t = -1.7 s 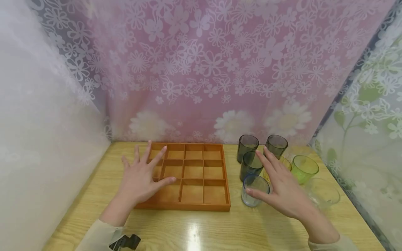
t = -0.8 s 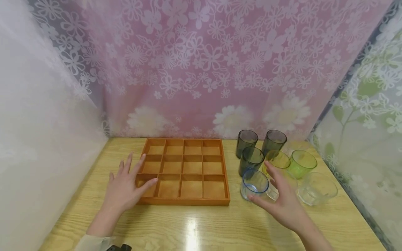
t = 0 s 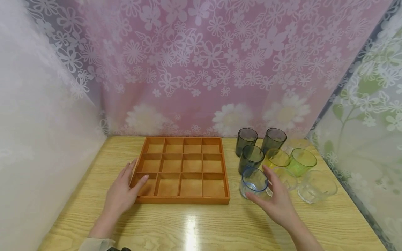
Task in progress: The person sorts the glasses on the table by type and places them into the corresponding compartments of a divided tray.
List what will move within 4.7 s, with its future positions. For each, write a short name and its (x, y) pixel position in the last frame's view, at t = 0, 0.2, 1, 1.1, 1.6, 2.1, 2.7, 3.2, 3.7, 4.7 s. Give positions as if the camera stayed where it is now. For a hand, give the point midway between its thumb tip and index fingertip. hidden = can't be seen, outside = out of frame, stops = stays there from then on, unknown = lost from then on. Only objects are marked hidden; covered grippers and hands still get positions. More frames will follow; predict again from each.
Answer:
blue tinted glass: (253, 183) (253, 183) (250, 183) (250, 183) (250, 183) (249, 181) (240, 173) (226, 163) (214, 153) (189, 138)
left hand: (145, 166) (144, 167) (140, 172) (141, 172) (140, 175) stops
right hand: (258, 179) (256, 179) (253, 181) (252, 182) (250, 181) (249, 178) (240, 171) (226, 162) (214, 151) (191, 135)

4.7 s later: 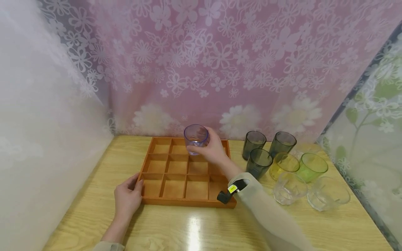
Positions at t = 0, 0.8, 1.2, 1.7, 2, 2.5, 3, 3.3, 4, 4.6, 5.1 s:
blue tinted glass: (196, 139) (183, 137) (180, 140) (177, 142) stops
right hand: (198, 137) (186, 135) (183, 138) (180, 140) (181, 140) (184, 140) (194, 139) (198, 139) (214, 144) (233, 152) (253, 160)

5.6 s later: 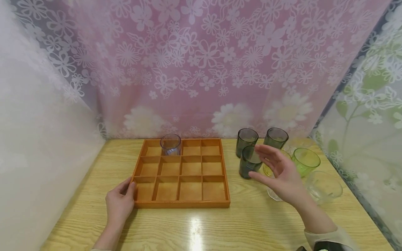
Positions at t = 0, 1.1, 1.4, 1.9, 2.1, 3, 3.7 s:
right hand: (259, 160) (281, 162) (285, 165) (289, 172) (290, 172) (287, 179) (282, 181)

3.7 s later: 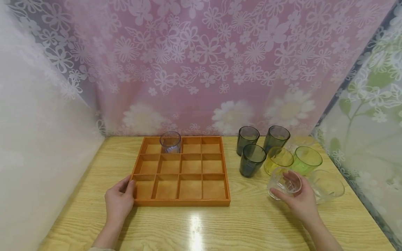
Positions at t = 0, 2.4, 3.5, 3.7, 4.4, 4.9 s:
clear faceted glass: (284, 184) (255, 178) (229, 176) (223, 175) (209, 168) (203, 166)
right hand: (283, 180) (254, 177) (228, 174) (222, 173) (209, 166) (203, 163)

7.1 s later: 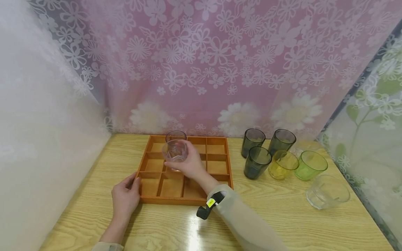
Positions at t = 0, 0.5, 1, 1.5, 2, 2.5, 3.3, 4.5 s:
right hand: (175, 152) (173, 156) (177, 158) (178, 158) (184, 157) (194, 158) (222, 155) (267, 152)

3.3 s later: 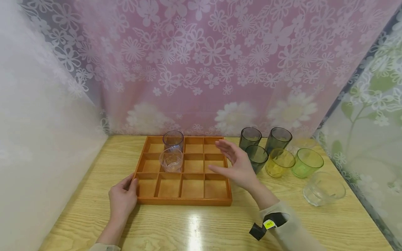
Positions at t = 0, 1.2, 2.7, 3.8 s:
right hand: (218, 154) (263, 151) (324, 162) (327, 177)

